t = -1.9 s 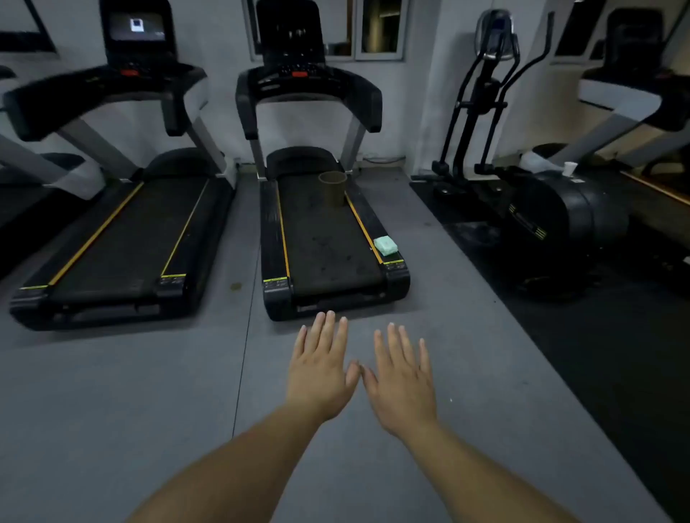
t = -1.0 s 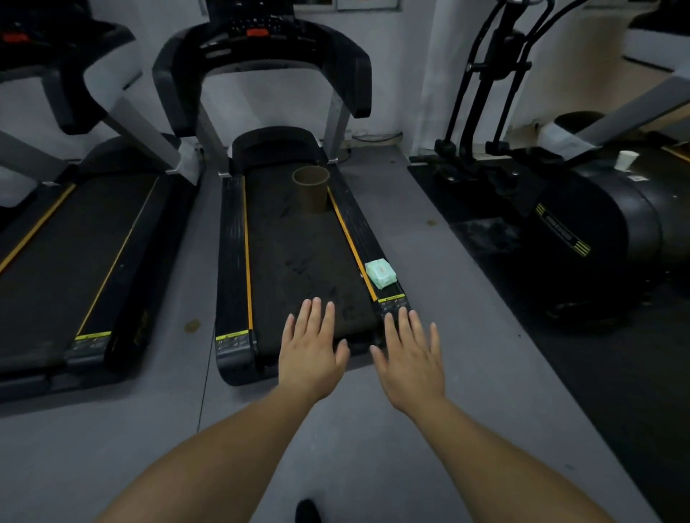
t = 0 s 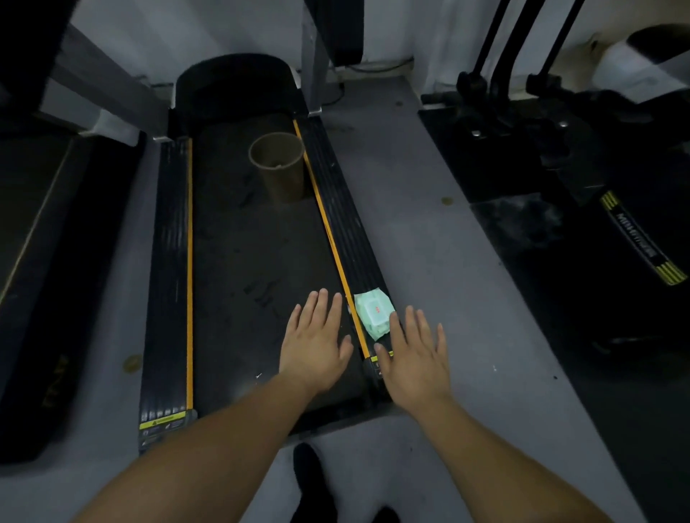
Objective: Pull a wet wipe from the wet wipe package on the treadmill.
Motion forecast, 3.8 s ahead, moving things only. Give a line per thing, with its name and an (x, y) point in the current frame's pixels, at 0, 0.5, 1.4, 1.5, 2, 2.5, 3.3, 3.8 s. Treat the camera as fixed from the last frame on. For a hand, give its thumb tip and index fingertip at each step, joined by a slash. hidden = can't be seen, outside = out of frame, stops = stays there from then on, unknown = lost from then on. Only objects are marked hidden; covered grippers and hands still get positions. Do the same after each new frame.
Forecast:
left hand: (348, 333)/(335, 291) (367, 316)/(352, 281) (378, 326)/(363, 295) stops
right hand: (380, 343)/(395, 319) (377, 306)/(391, 299) (384, 303)/(384, 309) (395, 305)/(398, 304) (370, 308)/(373, 309) (373, 315)/(376, 308) (380, 317)/(382, 319) (386, 306)/(386, 309)

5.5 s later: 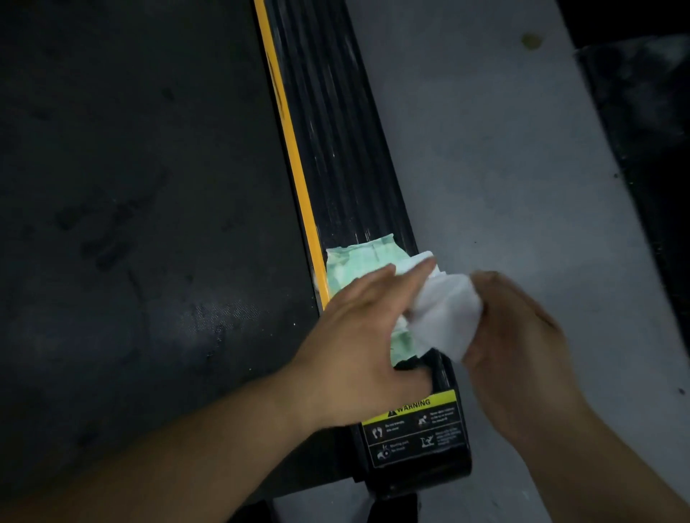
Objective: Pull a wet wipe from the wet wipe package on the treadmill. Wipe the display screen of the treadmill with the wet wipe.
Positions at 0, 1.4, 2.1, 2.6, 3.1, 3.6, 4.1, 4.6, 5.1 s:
green wet wipe package with flip lid: (372, 270) (409, 360) stops
white wet wipe: (444, 313) (379, 312) (392, 310) (421, 282) (417, 261) (446, 337) (404, 292) hidden hidden
left hand: (426, 371)/(442, 263) (362, 281)/(350, 290) (367, 275)/(408, 323) (367, 267)/(372, 264) (346, 214)/(356, 232) (435, 312)/(422, 300) (386, 275)/(360, 166) unknown
right hand: (465, 316)/(436, 320) (413, 272)/(372, 273) (441, 272)/(404, 266) (478, 293)/(507, 250) (485, 247)/(458, 236) (476, 221)/(445, 267) (454, 294)/(471, 217) unknown

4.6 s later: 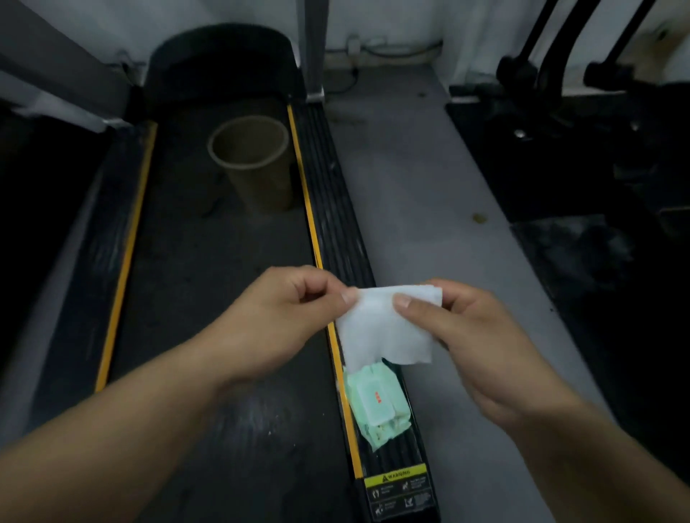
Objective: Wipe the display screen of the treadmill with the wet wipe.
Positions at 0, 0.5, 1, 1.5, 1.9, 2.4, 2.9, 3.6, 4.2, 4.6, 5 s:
white wet wipe: (386, 325) outside hidden hidden hidden hidden hidden outside outside outside outside
left hand: (359, 293)/(357, 315) outside unknown

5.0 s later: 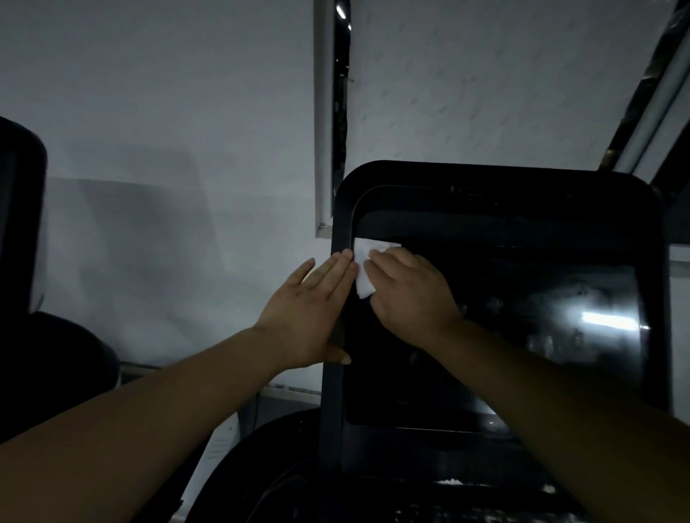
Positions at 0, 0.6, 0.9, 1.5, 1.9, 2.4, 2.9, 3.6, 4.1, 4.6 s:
white wet wipe: (370, 262) (374, 342) (379, 246) (386, 357) (398, 252) (398, 380) (424, 261) (441, 278) (433, 351) (456, 269)
left hand: (357, 353)/(353, 257) (353, 357)/(350, 259) (351, 358)/(348, 259) (351, 362)/(349, 261) (356, 355)/(357, 254) (367, 359)/(368, 256) (389, 357)/(383, 258) (410, 361)/(396, 267) (416, 356)/(402, 266) (415, 358)/(402, 266)
right hand: (381, 290)/(376, 268) (363, 383)/(376, 350) (367, 282)/(376, 251) (371, 413)/(374, 367) (382, 296)/(389, 262) (381, 432)/(385, 387) (407, 305)/(413, 270) (425, 321)/(431, 286) (422, 406)/(423, 359) (440, 310)/(446, 275)

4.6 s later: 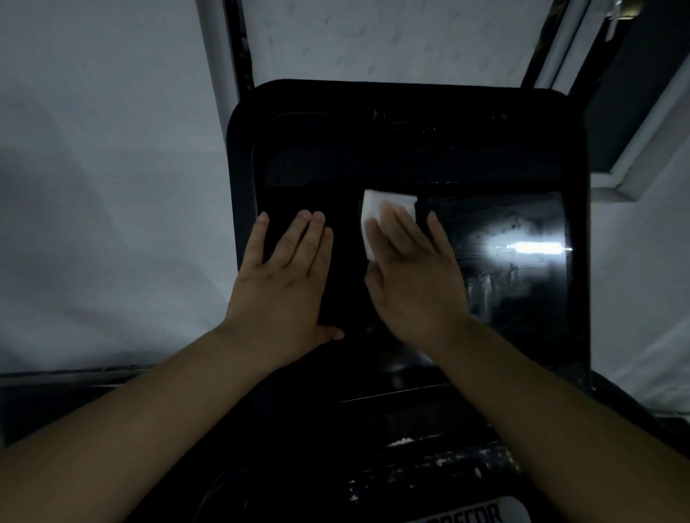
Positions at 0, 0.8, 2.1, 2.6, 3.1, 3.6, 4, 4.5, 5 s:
white wet wipe: (388, 213) (391, 286) (419, 203) (424, 325) (436, 198) (440, 341) (453, 199) (460, 315) (476, 209)
left hand: (351, 324)/(325, 218) (356, 321)/(328, 214) (381, 313)/(358, 210) stops
right hand: (375, 264)/(378, 223) (381, 342)/(378, 295) (404, 253)/(408, 217) (414, 385)/(410, 335) (421, 246)/(425, 208) (432, 401)/(426, 352) (438, 247)/(444, 210) (449, 369)/(447, 322) (459, 257)/(463, 221)

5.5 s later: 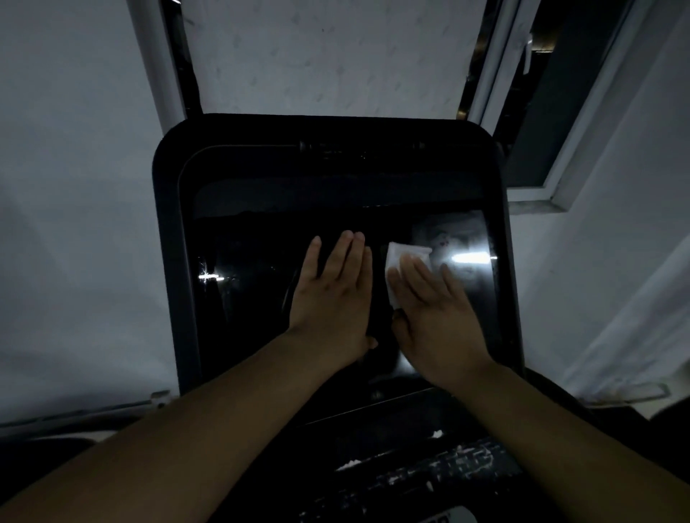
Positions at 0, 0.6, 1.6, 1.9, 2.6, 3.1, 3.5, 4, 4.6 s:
white wet wipe: (408, 264) (415, 280) (433, 292) (432, 270) (410, 364) (375, 368) (481, 330) (452, 326) (488, 290)
left hand: (381, 331)/(363, 237) (380, 330)/(363, 238) (379, 333)/(364, 239) (382, 331)/(363, 238) (381, 321)/(364, 238) (381, 320)/(365, 238) (391, 325)/(371, 237) (405, 344)/(396, 249) (404, 340)/(396, 248)
right hand: (399, 313)/(399, 273) (411, 327)/(408, 286) (430, 340)/(425, 298) (427, 321)/(425, 278) (408, 424)/(401, 373) (356, 429)/(357, 376) (463, 371)/(470, 335) (449, 376)/(442, 331) (479, 327)/(478, 295)

